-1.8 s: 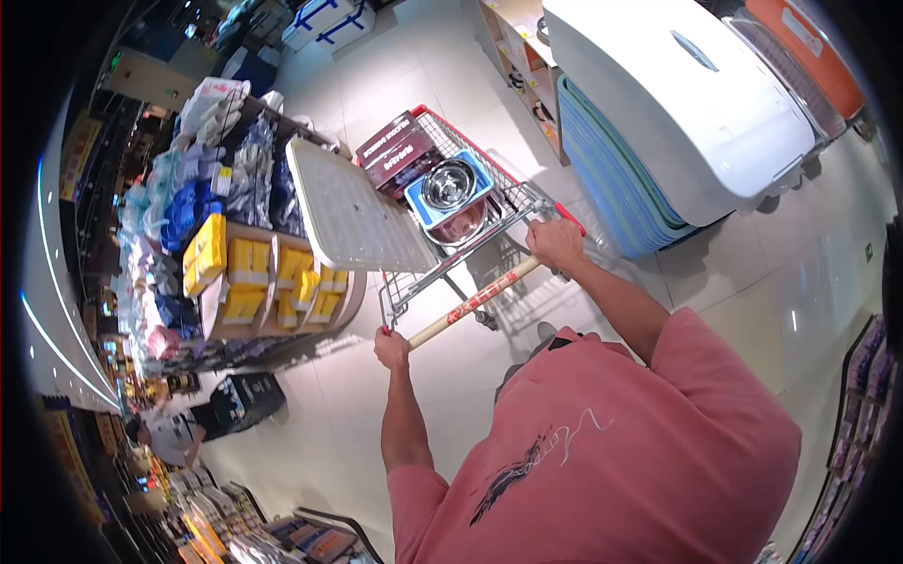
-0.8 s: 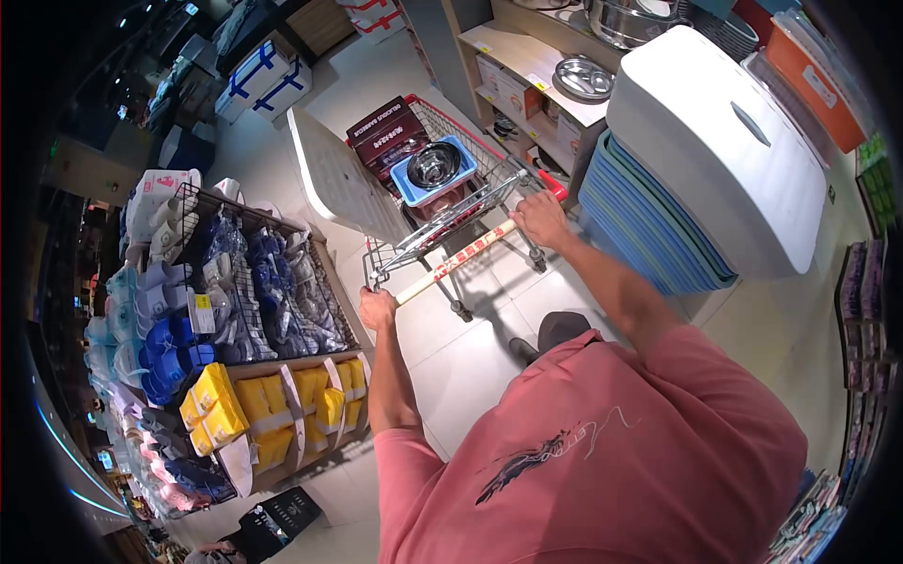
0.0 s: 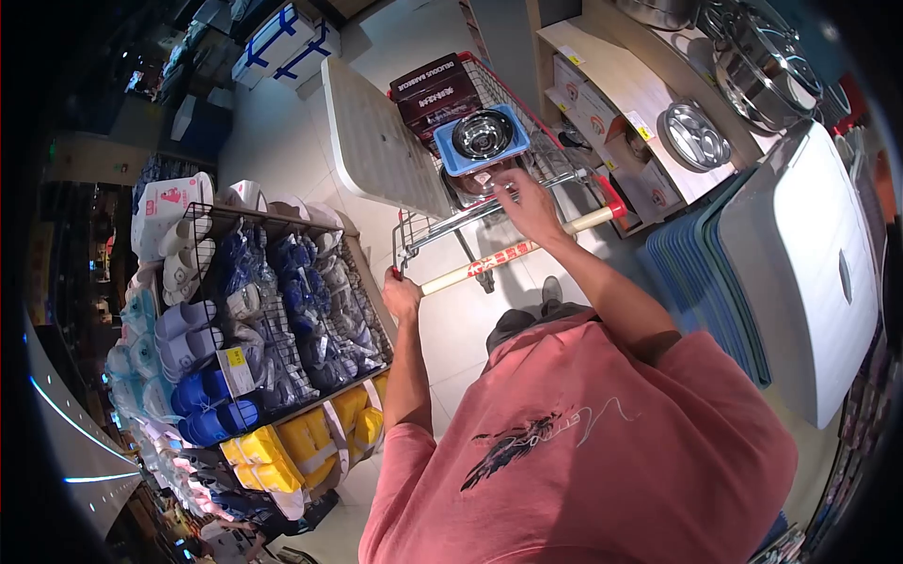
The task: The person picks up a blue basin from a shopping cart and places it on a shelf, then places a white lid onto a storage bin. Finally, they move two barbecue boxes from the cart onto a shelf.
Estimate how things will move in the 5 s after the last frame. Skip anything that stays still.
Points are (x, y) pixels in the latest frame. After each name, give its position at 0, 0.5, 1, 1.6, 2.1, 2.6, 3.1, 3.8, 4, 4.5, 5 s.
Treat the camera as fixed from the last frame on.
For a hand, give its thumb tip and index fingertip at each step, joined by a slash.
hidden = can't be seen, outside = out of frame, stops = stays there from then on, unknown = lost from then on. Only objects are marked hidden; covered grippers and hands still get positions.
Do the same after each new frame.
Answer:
red-trimmed wire shopping cart: (480, 180) (478, 136) (467, 119) (450, 93) (450, 93) (450, 93) (450, 93) (450, 93) (450, 93) (442, 90) (444, 86)
white storage bin lid with gray handle: (378, 145) (355, 96) (331, 42) outside (492, 11) (766, 142) (844, 282) (838, 279) stops
left hand: (398, 274)/(395, 269) (398, 237)/(393, 230) (381, 175)/(377, 180) (309, 76)/(322, 83) (339, 54)/(350, 61) (564, 34)/(569, 22) (795, 191)/(788, 166) (798, 195)/(789, 168) (772, 196)/(765, 167) (423, 151)/(409, 135) (400, 157)/(399, 159)
right hand: (499, 188)/(506, 179) (341, 155)/(358, 127) (311, 30)/(327, 28) (646, 24)/(642, 27) (691, 111)/(689, 114) (797, 369)/(797, 365) (833, 427)/(830, 431) (826, 428)/(825, 421) (784, 431)/(780, 416) (577, 128)/(583, 130) (489, 74)/(502, 71)

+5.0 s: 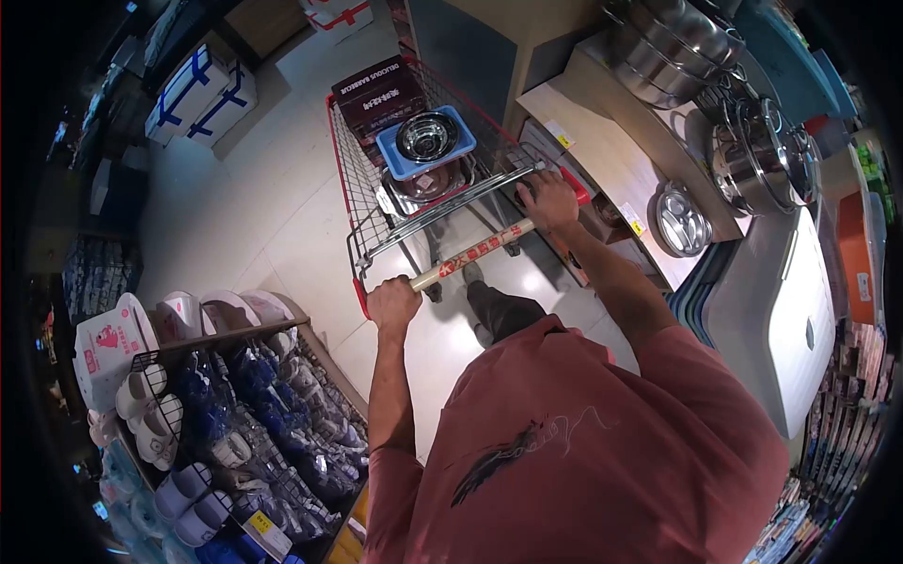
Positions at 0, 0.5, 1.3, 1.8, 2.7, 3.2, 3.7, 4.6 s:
red-trimmed wire shopping cart: (430, 176) (402, 129) (353, 96) (329, 78) (313, 53) (316, 42) (323, 34) (366, 9)
left hand: (408, 289)/(404, 290) (369, 223)/(365, 227) (295, 162)/(293, 167) (267, 131)/(267, 135) (243, 88)/(242, 90) (246, 67)/(247, 70) (257, 51)/(258, 51) (306, 14)/(308, 14)
right hand: (522, 186)/(530, 177) (478, 124)/(488, 132) (388, 90)/(406, 100) (355, 77)/(365, 84) (298, 71)/(307, 73) (292, 58)/(300, 57) (292, 43)/(297, 43) (349, 8)/(352, 9)

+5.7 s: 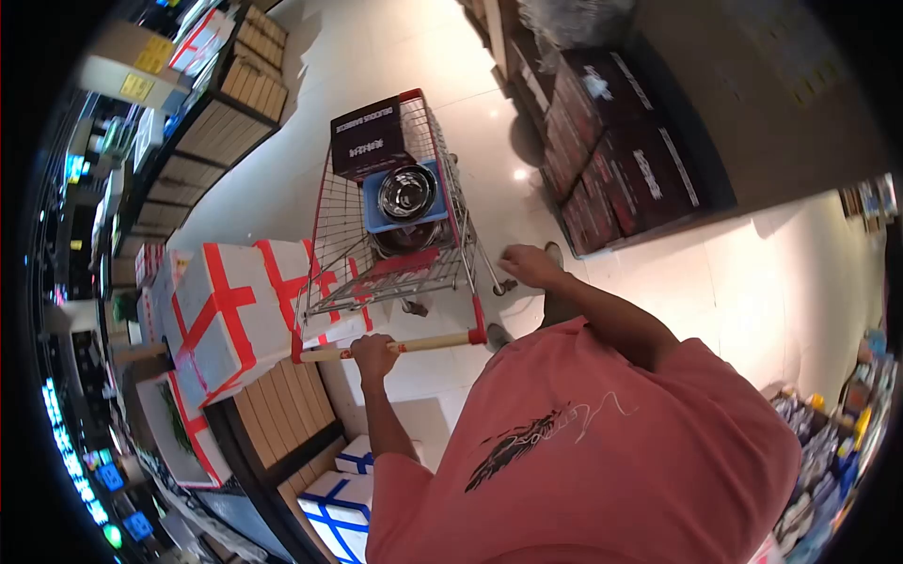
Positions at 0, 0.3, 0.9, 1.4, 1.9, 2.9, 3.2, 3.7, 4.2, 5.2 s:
dark maroon barbecue box: (368, 140) (368, 140) (368, 140) (368, 140) (371, 137) (376, 142) (380, 142) (381, 141) (364, 108) (543, 76)
left hand: (395, 351)/(392, 343) (384, 354)/(384, 342) (367, 206)/(368, 209) (396, 147)/(413, 150) (391, 153)/(401, 152) (411, 167)/(399, 166) (397, 159)/(394, 166) (418, 164)/(405, 163) (417, 115)/(412, 121) (596, 40)/(595, 55)
right hand: (500, 267)/(507, 264) (560, 236)/(567, 235) (539, 175)/(546, 182) (459, 99)/(472, 102) (367, 107)/(356, 103) (326, 133)/(340, 133) (335, 137)/(345, 139) (345, 146)/(354, 144) (342, 121)/(352, 120) (524, 131)/(542, 129)

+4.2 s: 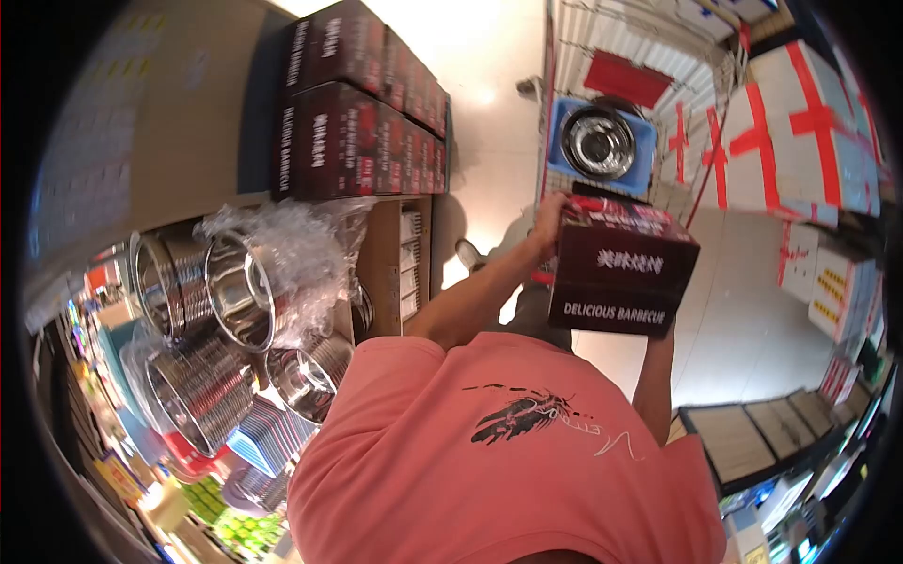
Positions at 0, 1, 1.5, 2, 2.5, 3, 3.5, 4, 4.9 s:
dark maroon barbecue box: (624, 271) (367, 133) (304, 118) (302, 140) (282, 145) (286, 139) (284, 152) stops
dark maroon barbecue box: (607, 193) (607, 193) (607, 193) (607, 193) (607, 193) (607, 193) (607, 193) (607, 193) (614, 231)
left hand: (567, 197)/(576, 196) (278, 195)/(291, 174) (266, 203)/(279, 171) (314, 212)/(325, 186) (301, 202)/(313, 186) (309, 192)/(320, 178) (442, 178)/(456, 175) (566, 180)/(570, 187) (586, 178)/(594, 187)
right hand: (653, 277)/(640, 269) (442, 48)/(417, 54) (340, 36)/(340, 51) (329, 62)/(325, 71) (317, 64)/(313, 81) (338, 78)/(350, 91) (589, 228)/(584, 228) (650, 257)/(645, 263) (643, 269)/(642, 257)

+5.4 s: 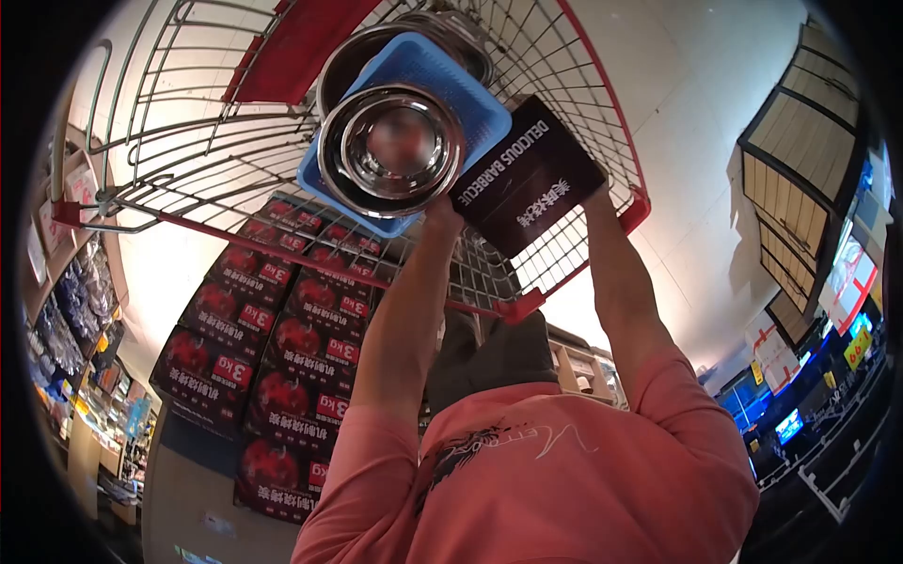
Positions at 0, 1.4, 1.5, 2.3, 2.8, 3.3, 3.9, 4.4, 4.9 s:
dark maroon barbecue box: (285, 475) (285, 475) (285, 475) (285, 475) (285, 475) (285, 475) (285, 475) (285, 475) (311, 473)
dark maroon barbecue box: (529, 176) (538, 220) (550, 245) outside (182, 560) (174, 495) (186, 491) (191, 459) (192, 450)
left hand: (435, 167)/(454, 162) (432, 209)/(449, 201) (439, 225)/(456, 215) (251, 533)/(243, 515) (205, 540)/(205, 525) (196, 502)/(211, 508) (207, 496)/(193, 504) (234, 418)/(237, 411) (335, 443)/(356, 453)
right hand: (590, 163)/(578, 156) (635, 192)/(624, 193) (660, 213)/(645, 214) (207, 453)/(158, 384) (77, 454)/(88, 457) (117, 409)/(130, 394) (137, 389)/(155, 383) (142, 392)/(148, 394) (144, 380)/(149, 378)

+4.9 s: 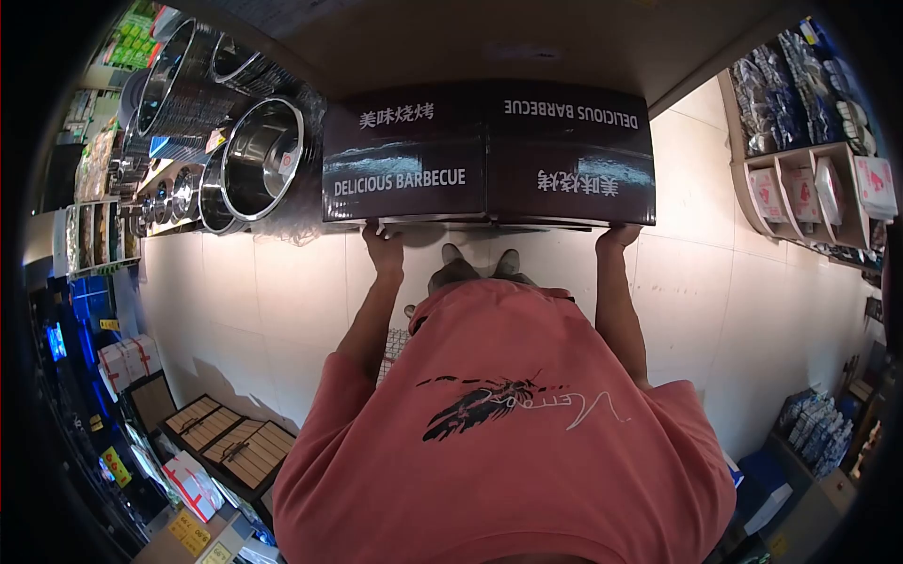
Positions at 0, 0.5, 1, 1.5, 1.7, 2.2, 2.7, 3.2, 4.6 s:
red-trimmed wire shopping cart: (395, 348) (395, 348) (395, 348) (395, 348) (395, 348) (395, 348) (395, 348) (495, 450) (398, 406)
dark maroon barbecue box: (402, 152) (402, 151) (418, 150) (397, 172) stops
left hand: (402, 233)/(375, 217) (383, 214)/(372, 205) (387, 216)/(373, 209) (357, 253)/(350, 245) (408, 383)/(398, 369) (743, 499)/(707, 510) (581, 542)/(566, 545) (595, 447)/(584, 465) (495, 481)/(490, 481)
right hand: (638, 206)/(634, 196) (636, 203)/(633, 190) (634, 204)/(627, 190) (624, 226)/(638, 221) (645, 215)/(657, 209) (655, 191)/(663, 187) (600, 246)/(605, 240) (614, 437)/(598, 439) (509, 393)/(503, 383)

